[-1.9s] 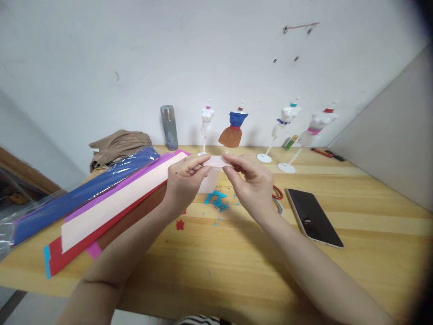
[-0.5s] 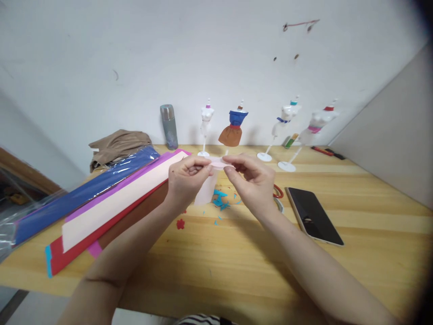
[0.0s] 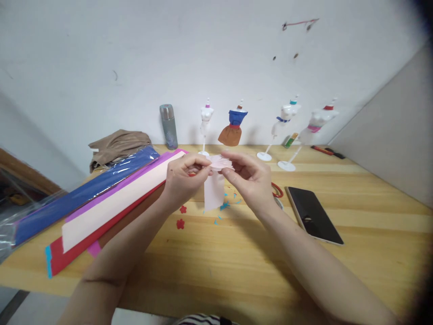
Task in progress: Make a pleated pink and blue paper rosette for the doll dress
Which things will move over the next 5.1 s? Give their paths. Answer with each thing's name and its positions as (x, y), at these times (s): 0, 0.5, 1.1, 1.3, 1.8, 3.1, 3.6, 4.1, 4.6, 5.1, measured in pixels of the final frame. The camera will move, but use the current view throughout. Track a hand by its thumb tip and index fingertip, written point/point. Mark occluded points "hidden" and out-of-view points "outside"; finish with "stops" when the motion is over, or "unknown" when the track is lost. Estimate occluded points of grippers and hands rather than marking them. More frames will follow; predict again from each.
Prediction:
pale pink paper strip: (215, 178) (215, 175) (215, 170) (215, 166) (218, 161) (215, 170) (216, 170) (213, 174) (213, 174) (218, 170)
right hand: (221, 169)/(218, 156) (221, 169)/(221, 162) (218, 169)/(218, 163) (218, 170)/(219, 169) (219, 171)/(226, 173) (222, 166)/(232, 169) (223, 166)/(223, 160) (223, 164)/(220, 165) (224, 164)/(220, 166) (222, 165)/(223, 165)

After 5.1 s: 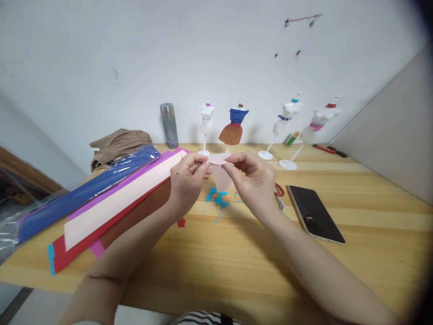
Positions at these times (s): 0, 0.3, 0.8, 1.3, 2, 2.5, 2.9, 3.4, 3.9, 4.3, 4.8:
pale pink paper strip: (219, 169) (218, 158) (216, 166) (217, 167) (215, 161) (220, 169) (220, 170) (221, 172) (217, 162) stops
left hand: (209, 162)/(206, 163) (214, 162)/(207, 162) (213, 163)/(209, 164) (210, 164)/(214, 157) (202, 162)/(212, 159) (206, 162)/(208, 164) (207, 164)/(210, 155) (217, 170)/(213, 162) (213, 165)/(207, 161) (216, 170)/(209, 166) (215, 168)/(209, 164)

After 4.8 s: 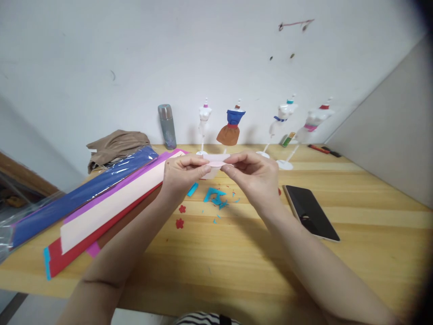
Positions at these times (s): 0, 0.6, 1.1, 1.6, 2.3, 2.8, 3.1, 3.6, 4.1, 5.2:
left hand: (212, 169)/(207, 165) (215, 170)/(209, 161) (208, 166)/(210, 159) (205, 165)/(209, 162) (207, 164)/(204, 162) (211, 164)/(203, 164) (213, 166)/(202, 164) (214, 167)/(203, 164) (219, 175)/(213, 162) (214, 176)/(213, 172)

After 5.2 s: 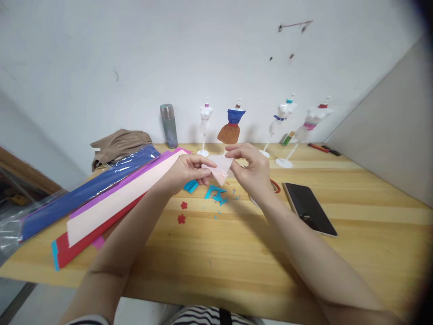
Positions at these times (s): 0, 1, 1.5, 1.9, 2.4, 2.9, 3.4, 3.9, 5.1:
pale pink paper strip: (220, 167) (215, 159) (215, 162) (214, 163) (212, 166) (212, 169) (213, 158) (207, 161) (206, 159)
left hand: (215, 172)/(214, 168) (211, 162)/(209, 156) (214, 165)/(211, 159) (215, 166)/(212, 160) (220, 174)/(216, 165) (223, 175)/(218, 169) (215, 161)/(204, 150) (221, 161)/(210, 173) unknown
right hand: (229, 160)/(225, 162) (221, 161)/(227, 159) (214, 166)/(224, 163) (215, 167)/(219, 162) (216, 167)/(218, 168) (217, 168)/(222, 172) (219, 162)/(222, 166) (218, 167)/(214, 171) (215, 163)/(216, 175)

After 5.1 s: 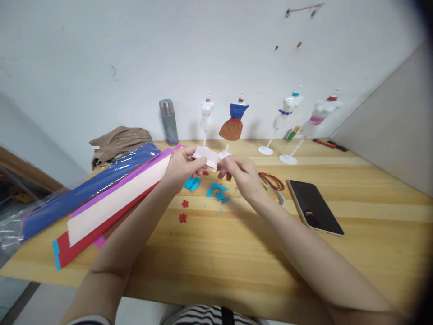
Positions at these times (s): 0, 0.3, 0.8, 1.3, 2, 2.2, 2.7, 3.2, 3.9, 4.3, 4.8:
pale pink paper strip: (207, 157) (213, 157) (214, 157) (194, 170) (203, 178) (203, 175) (204, 161) (209, 164) (199, 148) (207, 159) (221, 162)
scissors with red and yellow handles: (266, 181) (266, 181) (266, 181) (266, 181) (256, 169) (251, 161) (201, 201) (208, 192) (208, 187) (247, 174) (267, 172)
right hand: (216, 161)/(218, 173) (212, 162)/(209, 175) (212, 163)/(217, 171) (246, 165)/(253, 166) (255, 171)/(255, 166) (243, 166)/(242, 149) (205, 204)/(194, 202) (201, 191)/(199, 191) (198, 196)/(203, 194) (217, 179)/(223, 175) (219, 170)/(228, 168)

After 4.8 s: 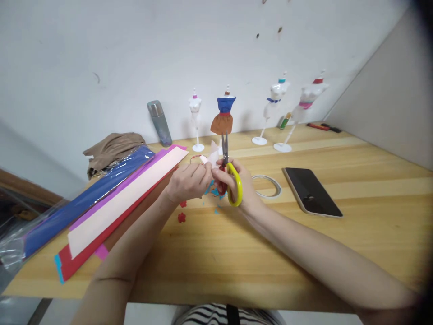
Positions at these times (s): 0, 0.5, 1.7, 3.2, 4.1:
pale pink paper strip: (212, 159) (214, 160) (186, 148) (196, 157) (195, 157)
scissors with red and yellow handles: (227, 167) (228, 166) (208, 186) (211, 182) (211, 182)
left hand: (209, 170)/(211, 172) (200, 161)/(203, 160) (188, 149)/(185, 150) (199, 156)/(196, 160) (198, 155)/(195, 161)
right hand: (209, 167)/(220, 164) (212, 172)/(220, 163) (192, 194)/(200, 188) (197, 182)/(200, 188) (198, 182)/(199, 187)

